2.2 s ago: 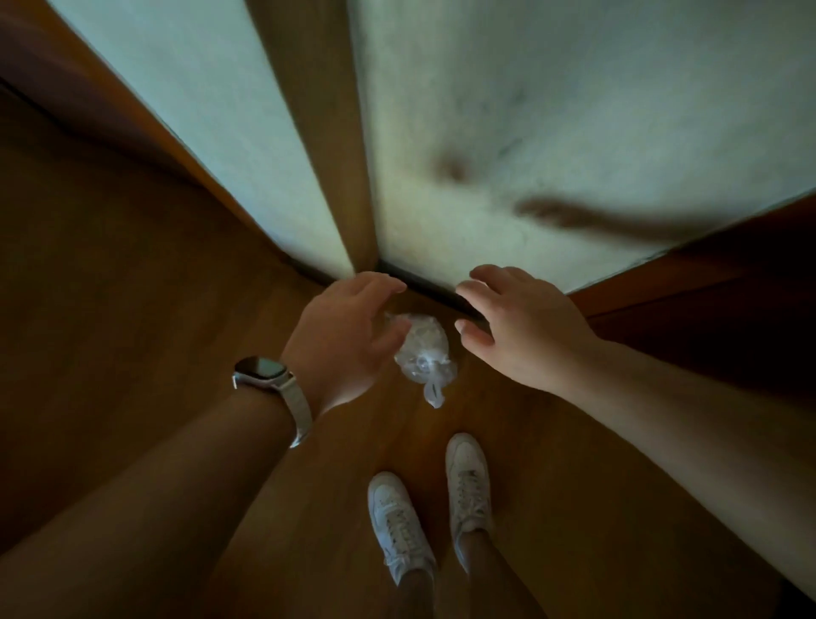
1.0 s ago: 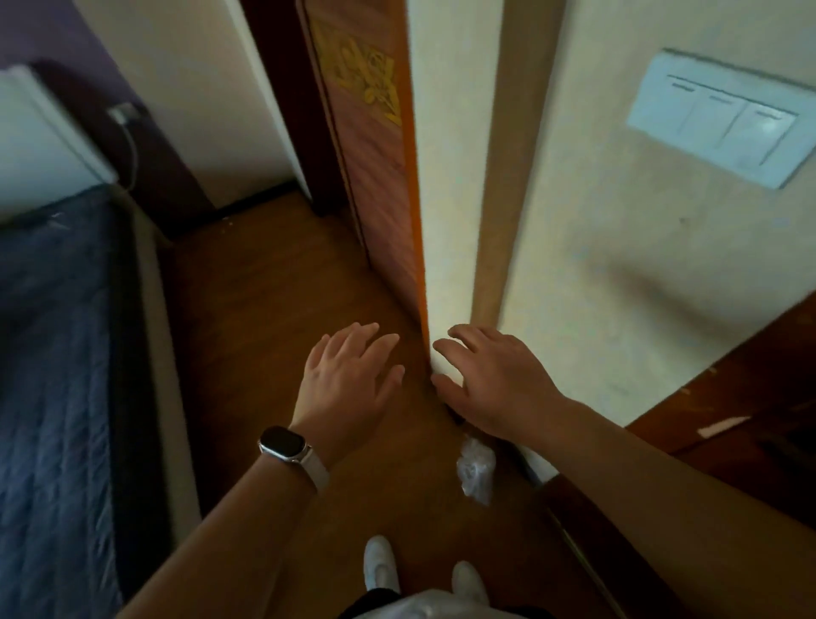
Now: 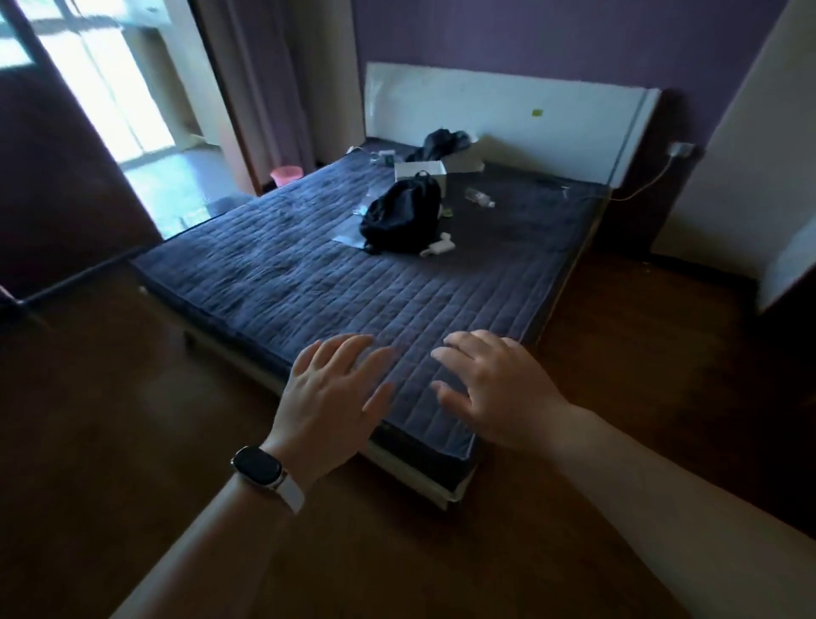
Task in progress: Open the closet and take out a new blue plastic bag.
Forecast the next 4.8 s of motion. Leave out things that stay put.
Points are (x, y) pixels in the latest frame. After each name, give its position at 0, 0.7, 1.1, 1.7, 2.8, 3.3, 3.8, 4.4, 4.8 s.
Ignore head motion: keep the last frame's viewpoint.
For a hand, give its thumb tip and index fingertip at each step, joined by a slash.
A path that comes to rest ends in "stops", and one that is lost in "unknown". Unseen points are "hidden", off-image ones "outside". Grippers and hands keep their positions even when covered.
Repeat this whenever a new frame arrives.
left hand: (388, 385)/(382, 353) (183, 319)/(175, 307) (156, 256)/(144, 251) outside outside outside outside outside outside
right hand: (436, 382)/(440, 354) (218, 303)/(222, 293) (184, 238)/(185, 234) (4, 244)/(6, 240) outside outside outside outside outside

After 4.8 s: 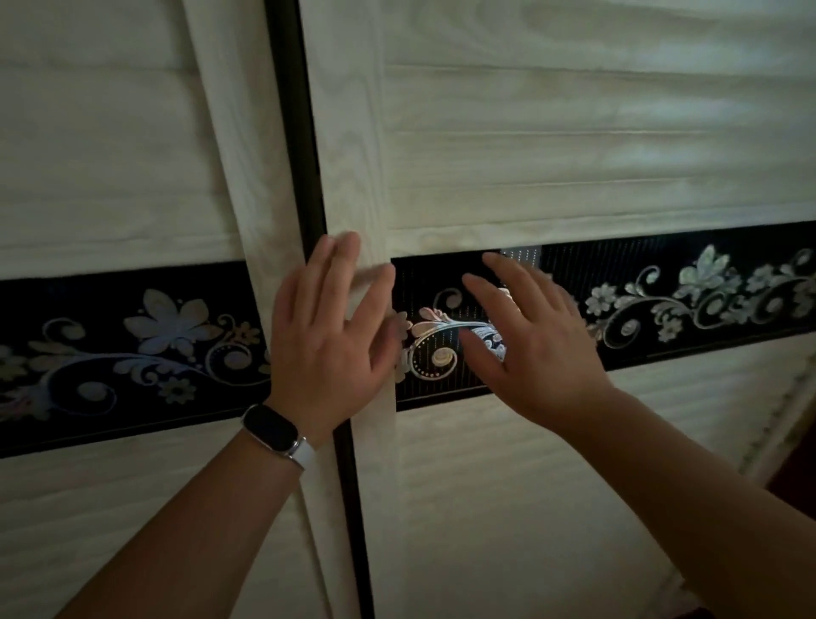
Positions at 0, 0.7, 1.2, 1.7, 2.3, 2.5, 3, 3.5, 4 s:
white sliding closet door with black floral band: (644, 301) (643, 299) (720, 285) (813, 281) outside outside outside stops
left hand: (388, 306)/(377, 262) (436, 312)/(424, 253) (514, 305)/(511, 247) (617, 292)/(624, 236) (661, 287)/(673, 234) (661, 286)/(667, 235) (611, 318)/(615, 280) (436, 377)/(422, 356) (408, 392)/(388, 369)
right hand: (466, 325)/(475, 274) (481, 311)/(498, 254) (557, 299)/(573, 247) (652, 287)/(668, 243) (690, 284)/(711, 240) (694, 284)/(715, 238) (696, 299)/(686, 270) (535, 381)/(522, 357) (494, 394)/(500, 379)

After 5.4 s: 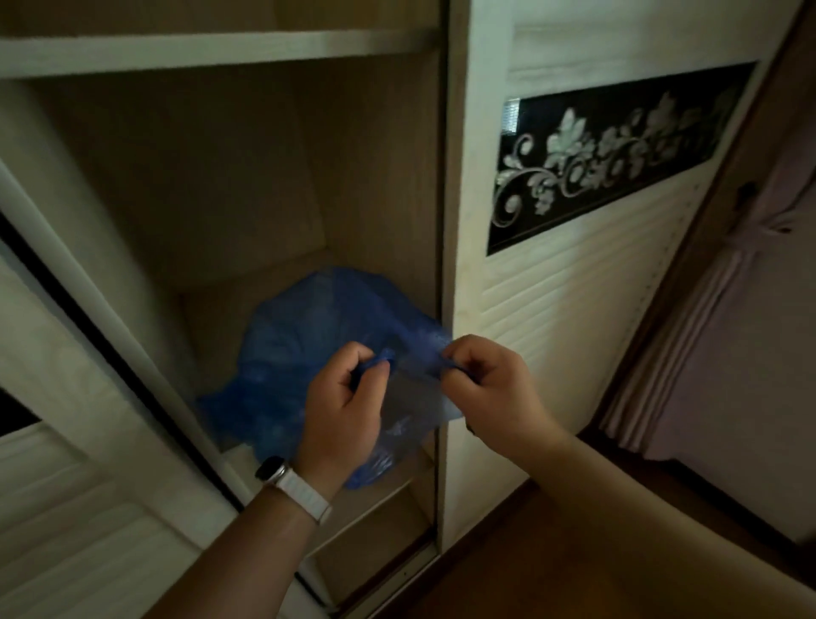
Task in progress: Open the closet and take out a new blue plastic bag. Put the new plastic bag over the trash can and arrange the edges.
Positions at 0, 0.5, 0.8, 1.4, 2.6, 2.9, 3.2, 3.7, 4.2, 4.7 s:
blue plastic bag: (334, 364) outside outside outside hidden hidden hidden hidden hidden hidden
left hand: (388, 358)/(374, 387) (740, 541)/(702, 574) outside outside unknown
right hand: (443, 375)/(449, 382) outside outside outside unknown

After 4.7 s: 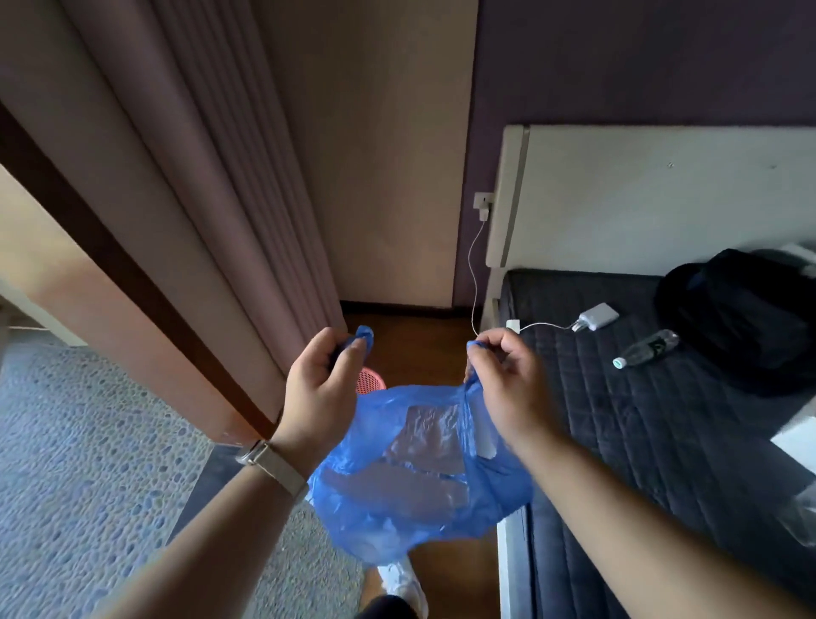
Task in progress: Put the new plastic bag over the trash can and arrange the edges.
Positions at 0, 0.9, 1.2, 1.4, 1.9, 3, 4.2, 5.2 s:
blue plastic bag: (414, 470) (329, 254) (314, 256) (320, 268) (340, 327) (366, 371) (367, 385) (367, 380)
left hand: (359, 339)/(353, 364) (287, 219)/(292, 233) (272, 246)/(279, 252) (279, 262)/(285, 272) (319, 334)/(325, 342) (359, 386)/(346, 389) (365, 393)/(354, 399) (358, 393)/(352, 393)
right hand: (470, 348)/(470, 355) (347, 207)/(345, 206) (316, 217)/(318, 221) (320, 247)/(321, 247) (340, 312)/(341, 313) (359, 354)/(355, 353) (360, 395)/(356, 396) (371, 365)/(357, 355)

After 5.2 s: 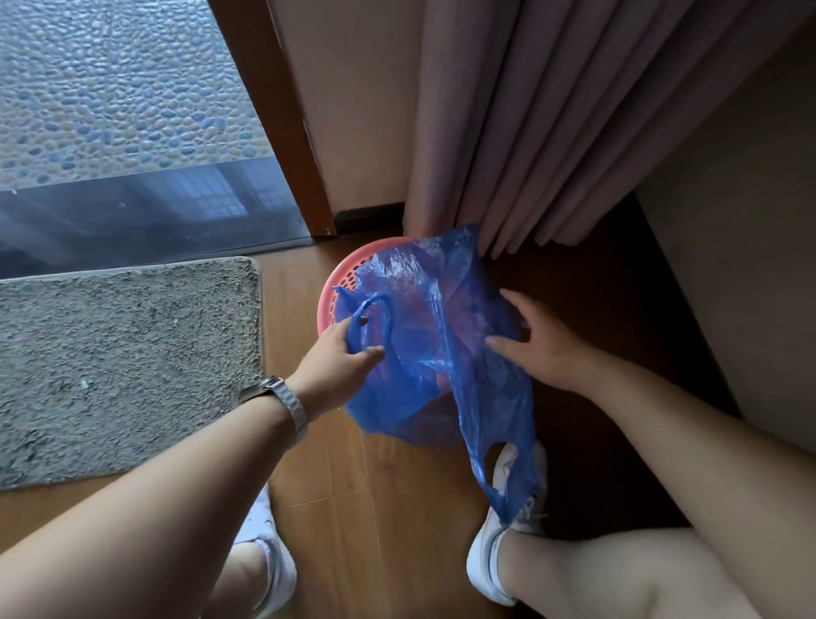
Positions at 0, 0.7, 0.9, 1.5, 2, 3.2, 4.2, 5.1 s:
blue plastic bag: (436, 351) (415, 370) (413, 370) (406, 360) (408, 341) (406, 352) (406, 360) (393, 349)
left hand: (383, 347)/(382, 328) (399, 346)/(395, 313) (388, 340)/(395, 323) (382, 283)/(389, 287) (374, 291)/(370, 278) (328, 352)/(304, 329) (341, 398)/(360, 397) (342, 382)/(331, 357)
right hand: (486, 344)/(501, 292) (397, 338)/(410, 316) (406, 332)/(414, 317) (479, 442)/(414, 336) (463, 309)/(454, 296) (470, 362)/(461, 321) (459, 397)/(456, 395) (452, 361)/(472, 329)

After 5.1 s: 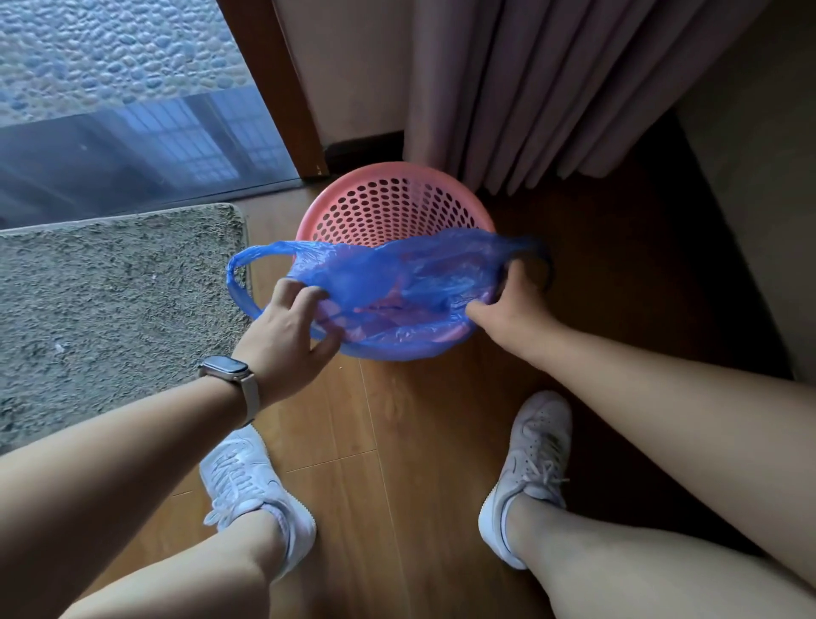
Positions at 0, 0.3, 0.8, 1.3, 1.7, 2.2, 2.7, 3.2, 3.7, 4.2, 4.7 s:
blue plastic bag: (398, 291) (390, 295) (389, 314) (387, 313) (383, 327) (383, 276) (389, 305) (389, 329) (395, 344) (392, 350) (392, 332)
pink perforated trash can: (398, 260) (393, 275) (393, 298) (391, 299) (386, 304) (390, 260) (392, 285) (392, 317) (396, 336) stops
left hand: (339, 329)/(325, 302) (327, 325)/(299, 269) (324, 369)/(294, 301) (364, 390)/(357, 383) (351, 415)/(351, 418) (327, 336)/(322, 342) (306, 302)/(306, 323) (283, 293)/(286, 325) (282, 317)/(282, 293) (319, 313)/(316, 294) (290, 318)/(290, 311)
right hand: (468, 304)/(491, 267) (472, 308)/(485, 267) (466, 323)/(484, 268) (467, 376)/(466, 364) (472, 390)/(469, 390) (450, 316)/(473, 284) (468, 319)/(484, 272) (479, 324)/(481, 278) (476, 332)/(474, 289) (420, 286)/(415, 269) (449, 225)/(449, 226)

